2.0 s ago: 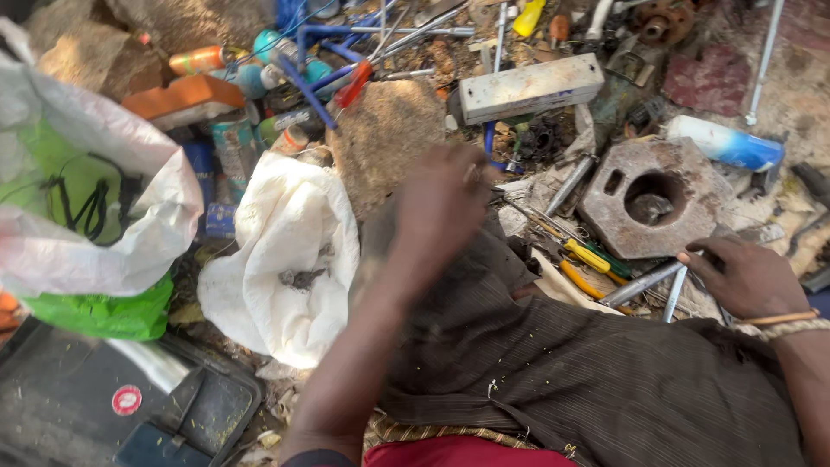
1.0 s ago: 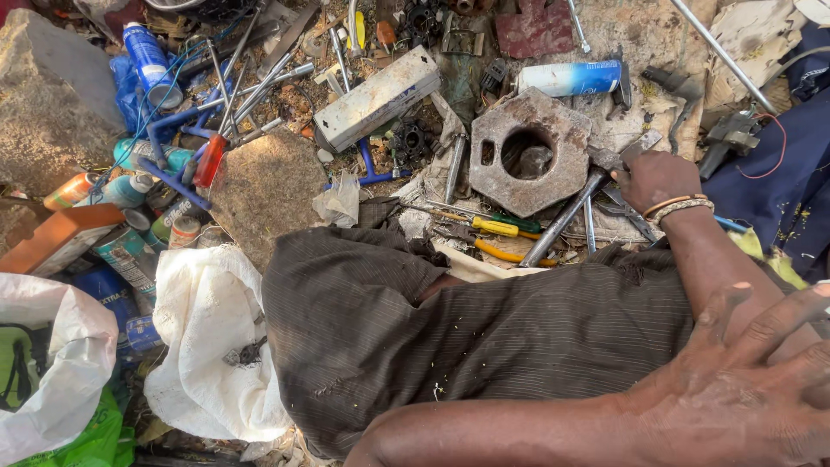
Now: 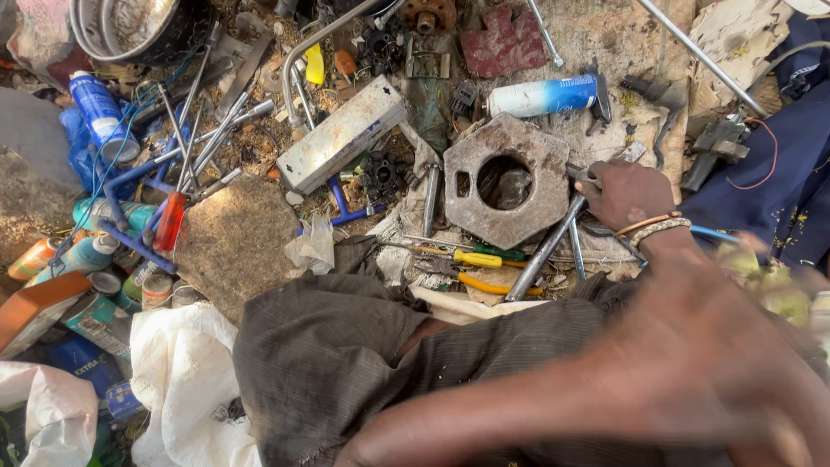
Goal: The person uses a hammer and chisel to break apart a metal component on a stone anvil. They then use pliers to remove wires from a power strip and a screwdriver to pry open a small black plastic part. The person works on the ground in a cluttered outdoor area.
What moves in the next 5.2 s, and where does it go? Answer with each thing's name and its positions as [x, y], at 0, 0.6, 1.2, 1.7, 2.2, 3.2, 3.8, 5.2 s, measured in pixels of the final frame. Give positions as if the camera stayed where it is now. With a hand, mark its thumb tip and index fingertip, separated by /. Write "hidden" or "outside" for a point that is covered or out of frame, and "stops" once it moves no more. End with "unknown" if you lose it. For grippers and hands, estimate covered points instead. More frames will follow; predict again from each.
small black plastic switch part: [464, 100] [470, 93] [589, 174] [594, 180] [586, 183] [571, 192] [542, 180] hidden
left hand: [735, 391]/[768, 356] [474, 106]/[460, 78] [592, 216]/[596, 165] [593, 211]/[576, 186] [578, 198]/[568, 174] [557, 222]/[546, 175] [519, 202]/[522, 174] [369, 147]/[319, 102]
right hand: [581, 186]/[600, 181] [556, 164]/[574, 150] [581, 185]/[585, 140] [580, 197]/[594, 156] [572, 211]/[592, 160] [573, 215]/[601, 192] [553, 220]/[590, 192] [543, 247]/[544, 224]

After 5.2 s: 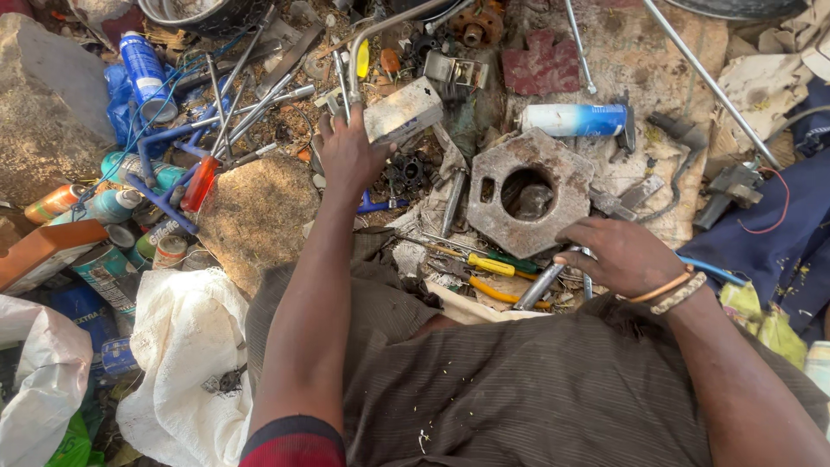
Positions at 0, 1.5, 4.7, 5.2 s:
white power strip: [386, 122] [593, 222] hidden hidden
left hand: [399, 145]/[358, 95] [517, 199]/[537, 212] unknown
right hand: [558, 261]/[561, 240] [601, 226]/[651, 140] outside [755, 298]/[736, 239]

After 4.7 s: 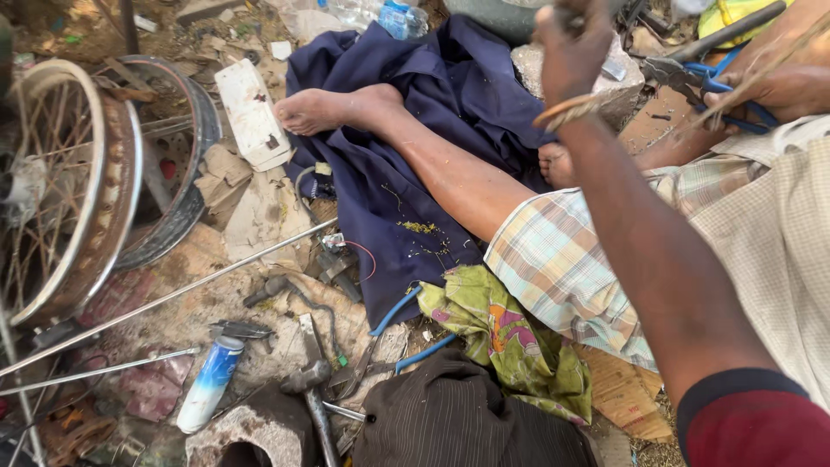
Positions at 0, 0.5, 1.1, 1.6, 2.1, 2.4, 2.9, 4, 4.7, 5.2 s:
blue and white spray can: [210, 383] [210, 383] [210, 383] [210, 383] [233, 361] [146, 392] [175, 435] [142, 463] stops
flat dark metal and rubber component: [241, 330] [241, 330] [241, 330] [241, 330] [241, 330] [241, 330] [241, 330] [229, 333] outside outside
right hand: [541, 9]/outside outside outside outside outside outside [211, 395]/[227, 356] [195, 462]/[196, 441] [211, 458]/[201, 449] outside/[195, 462]

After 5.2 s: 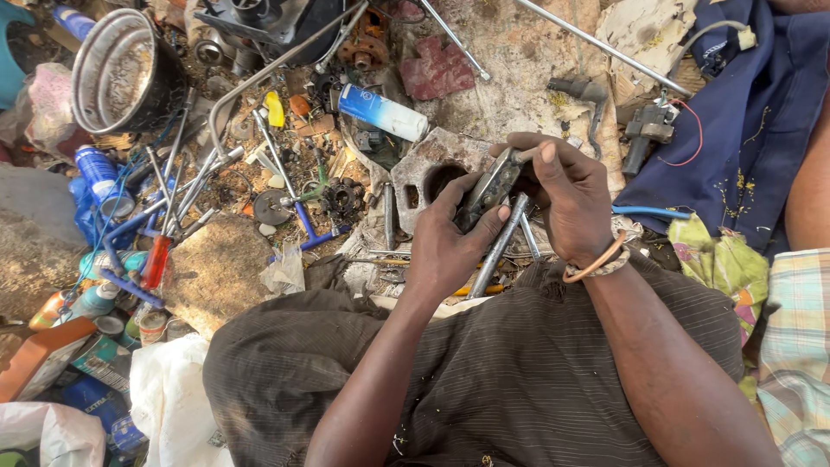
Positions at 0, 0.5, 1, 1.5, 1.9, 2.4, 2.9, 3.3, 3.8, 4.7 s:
flat dark metal and rubber component: [490, 188] [412, 208] [421, 199] [426, 168] [426, 169] [424, 161] [422, 163] [424, 163] [425, 160] [427, 152]
steel-handled hammer: [502, 240] [502, 240] [502, 240] [527, 232] [535, 228] [557, 185] [465, 183] [463, 176] [477, 173] [450, 187]
left hand: [507, 214]/[482, 179] [425, 220]/[424, 210] [421, 214]/[406, 193] [420, 196]/[407, 170] [423, 196]/[404, 165] [419, 187]/[403, 161] [423, 186]/[408, 160] stops
right hand: [547, 148]/[512, 141] [535, 142]/[514, 141] [515, 203]/[538, 200] [524, 211]/[563, 174] [513, 238]/[562, 172] [544, 198]/[562, 156] [467, 204]/[472, 162] [468, 200]/[477, 157] [478, 201]/[491, 165] [465, 203]/[471, 163]

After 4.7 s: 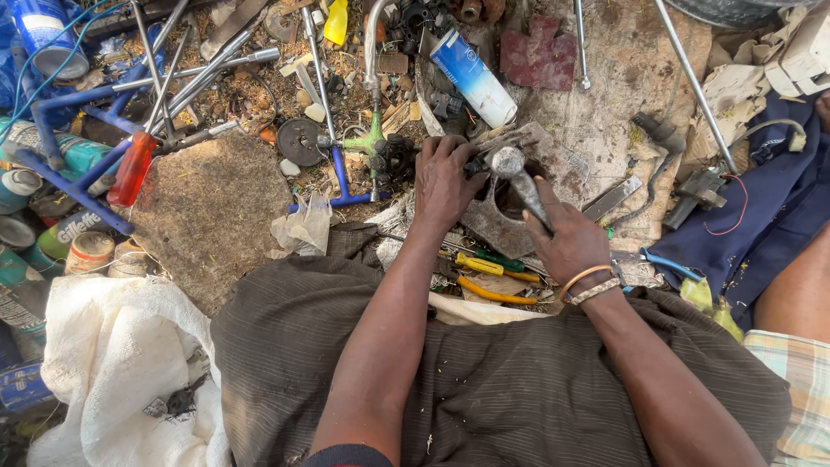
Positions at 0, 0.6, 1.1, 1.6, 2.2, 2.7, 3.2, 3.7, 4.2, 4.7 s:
flat dark metal and rubber component: [499, 143] [495, 149] [498, 151] [502, 150] [494, 153] [490, 150] [628, 210] [500, 196] [439, 235] [353, 288]
steel-handled hammer: [525, 192] [560, 187] [582, 181] [625, 173] [599, 220] [592, 220] stops
dark blue T-handle socket wrench: [329, 127] [329, 127] [329, 127] [329, 127] [329, 127] [329, 127] [329, 127] [340, 122] [254, 108] [127, 23]
black T-handle socket wrench: [201, 135] [201, 135] [201, 135] [201, 135] [201, 135] [201, 135] [201, 135] [201, 135] [201, 135] [218, 129]
crumpled translucent plastic scrap: [302, 227] [302, 227] [302, 227] [302, 227] [302, 227] [302, 227] [302, 227] [302, 227] [233, 237] [241, 254]
left hand: [484, 179]/[474, 145] [482, 180]/[473, 147] [486, 179]/[474, 147] [486, 181]/[471, 148] [485, 188]/[470, 144] [492, 166]/[476, 140] [658, 244]/[662, 155] [477, 233]/[500, 183] [398, 260]/[425, 221] [329, 315]/[367, 268]
right hand: [531, 213]/[552, 174] [549, 208]/[576, 171] [565, 204]/[599, 171] [604, 178]/[623, 158] [591, 209]/[627, 191] [622, 176]/[629, 168] [430, 212]/[434, 199] [381, 204]/[356, 183] [228, 171]/[227, 142] [202, 147]/[208, 137]

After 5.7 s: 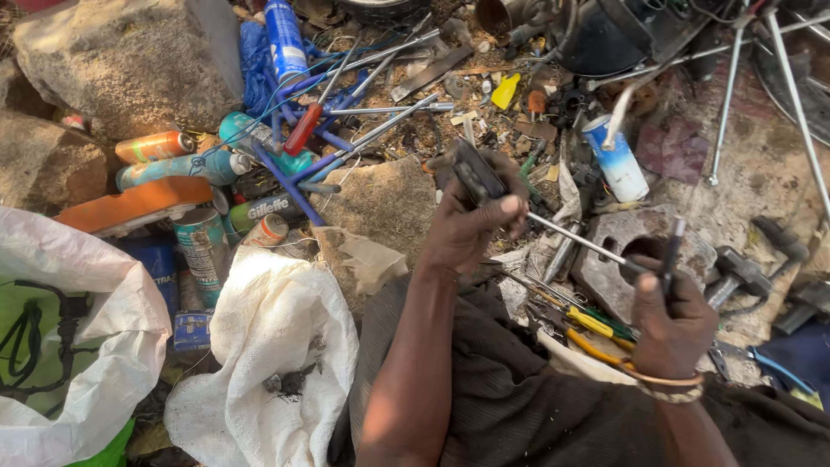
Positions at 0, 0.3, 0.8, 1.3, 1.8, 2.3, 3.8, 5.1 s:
flat dark metal and rubber component: [477, 173] [550, 207] [553, 227] [554, 218] [557, 222] [538, 207] [443, 208] [420, 204]
black T-handle socket wrench: [599, 249] [794, 323] [739, 345] [713, 327] [686, 317] [675, 293] [390, 105] [390, 105]
light blue T-handle socket wrench: [363, 140] [363, 140] [363, 140] [363, 140] [363, 140] [363, 140] [363, 147] [450, 78]
crumpled translucent plastic scrap: [370, 259] [220, 275] hidden hidden hidden hidden hidden hidden
left hand: [515, 207]/[517, 174] [533, 172]/[570, 181] [554, 191]/[579, 187] [555, 180]/[576, 188] [557, 188]/[580, 190] [530, 163]/[530, 169] [445, 210]/[443, 187] [412, 198]/[435, 183]
right hand: [645, 278]/[641, 266] outside outside outside/[809, 391] [822, 378]/[766, 363] [757, 340]/[749, 335] [342, 153]/[349, 141] outside

